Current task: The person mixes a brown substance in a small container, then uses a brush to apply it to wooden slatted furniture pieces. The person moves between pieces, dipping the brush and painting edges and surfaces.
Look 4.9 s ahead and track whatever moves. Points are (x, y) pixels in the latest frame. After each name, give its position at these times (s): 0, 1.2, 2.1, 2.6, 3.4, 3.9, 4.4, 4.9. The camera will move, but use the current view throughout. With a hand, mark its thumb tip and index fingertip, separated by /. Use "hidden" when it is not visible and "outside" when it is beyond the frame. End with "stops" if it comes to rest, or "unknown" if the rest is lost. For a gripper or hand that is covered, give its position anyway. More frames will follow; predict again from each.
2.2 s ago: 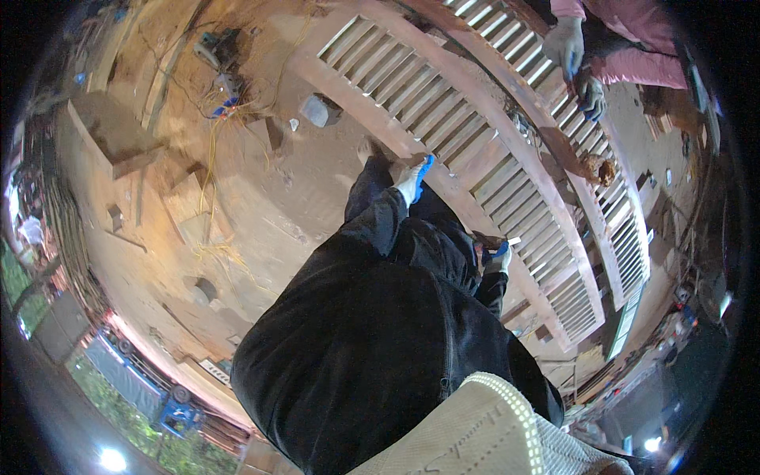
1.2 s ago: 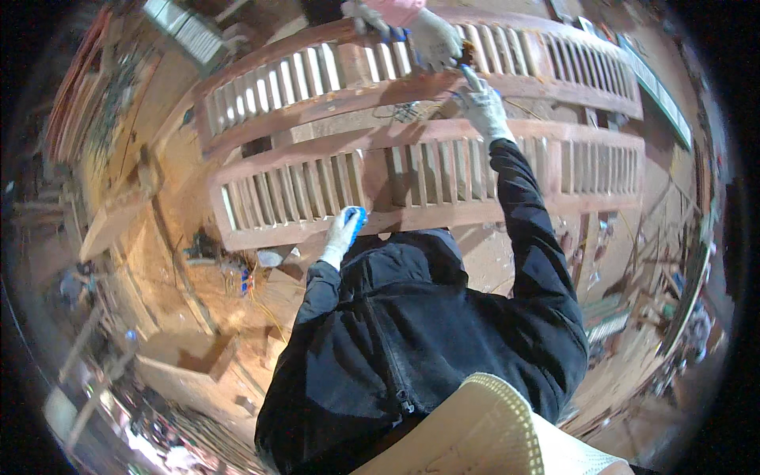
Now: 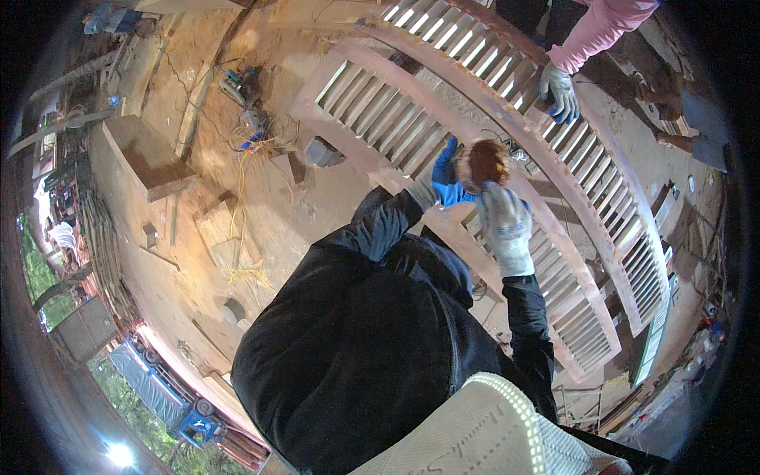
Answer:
small round container of brown paste: (484, 165) (318, 114) (304, 92) (312, 93) (309, 93) (301, 83) stops
small flat putty knife: hidden (304, 119) (289, 97) (283, 87) (303, 94) (322, 88) (363, 61) (364, 62)
left hand: (449, 139)/(482, 151) (280, 88)/(321, 84) (286, 61)/(314, 70) (299, 61)/(320, 68) (297, 67)/(321, 76) (285, 58)/(310, 61) (287, 67)/(309, 75) (286, 63)/(308, 70)
right hand: (480, 202)/(486, 188) (315, 134)/(317, 120) (280, 96)/(285, 91) (287, 93)/(292, 94) (303, 97)/(304, 100) (318, 92)/(318, 95) (363, 76)/(366, 62) (362, 81)/(365, 64)

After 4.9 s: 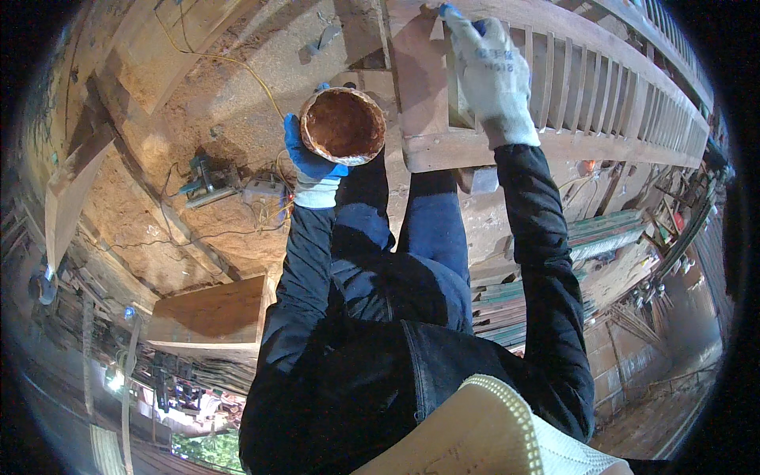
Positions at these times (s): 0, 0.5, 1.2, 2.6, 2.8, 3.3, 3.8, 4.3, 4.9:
small round container of brown paste: (342, 125) (343, 125) (322, 141) (333, 147) (333, 147) (335, 121) (341, 107) stops
small flat putty knife: (435, 9) (449, 7) (486, 113) (432, 148) (436, 150) (431, 155) (440, 137) (434, 148) (433, 140)
left hand: (281, 117)/(316, 91) (282, 120)/(323, 92) (268, 136)/(307, 104) (292, 141)/(332, 113) (289, 143)/(329, 113) (301, 116)/(337, 92) (306, 106)/(343, 77) (296, 106)/(333, 76) (305, 107)/(345, 78)
right hand: (464, 42)/(446, 12) (472, 39)/(460, 6) (498, 127)/(477, 109) (446, 177)/(439, 158) (450, 178)/(443, 157) (446, 184)/(438, 161) (450, 176)/(447, 148) (447, 184)/(441, 155) (444, 179)/(440, 153)

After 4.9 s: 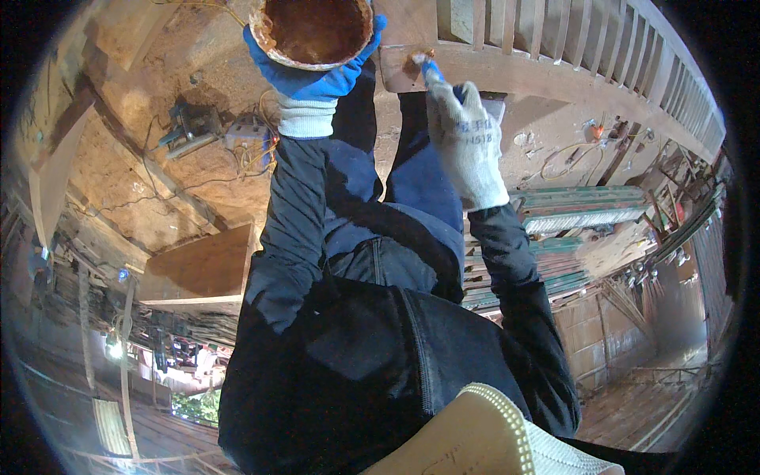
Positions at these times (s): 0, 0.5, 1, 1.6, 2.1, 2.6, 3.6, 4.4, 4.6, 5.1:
small round container of brown paste: (311, 26) (315, 32) (321, 42) (316, 56) (315, 47) (300, 37) (304, 27) (311, 23) (316, 13) (332, 0)
small flat putty knife: (420, 59) (430, 80) (411, 94) (413, 85) (425, 76) (479, 89) (475, 59) (489, 53) (472, 76) (489, 66)
left hand: (269, 30)/outside (261, 39)/outside (265, 42)/outside (262, 62)/(321, 15) (261, 49)/(316, 1) (267, 47)/(315, 10) (263, 32)/outside (277, 16)/outside (277, 9)/outside outside
right hand: (433, 105)/(429, 73) (451, 115)/(445, 87) (435, 131)/(424, 110) (428, 124)/(422, 100) (437, 113)/(432, 86) (493, 119)/(485, 94) (487, 98)/(483, 81) (489, 97)/(490, 69) (484, 112)/(485, 83) (494, 108)/(492, 89)

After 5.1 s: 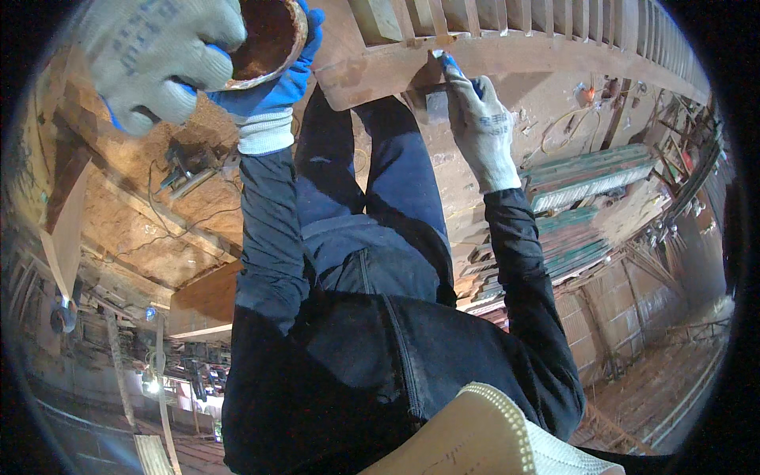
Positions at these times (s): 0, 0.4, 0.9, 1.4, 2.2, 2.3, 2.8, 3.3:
small round container of brown paste: (261, 38) (246, 39) (241, 24) (253, 20) (235, 21) (237, 20) stops
small flat putty knife: (438, 55) (447, 51) (470, 43) (470, 38) (472, 45) (475, 35) (470, 48) (481, 43)
left hand: (201, 45)/outside (205, 39)/outside (206, 30)/outside (204, 25)/outside (198, 32)/outside (196, 32)/outside (190, 36)/outside (196, 31)/outside
right hand: (454, 97)/(446, 78) (461, 91)/(457, 59) (483, 83)/(480, 54) (477, 77)/(474, 57) (481, 80)/(483, 54) (481, 72)/(481, 47) (475, 87)/(480, 56) (483, 84)/(488, 56)

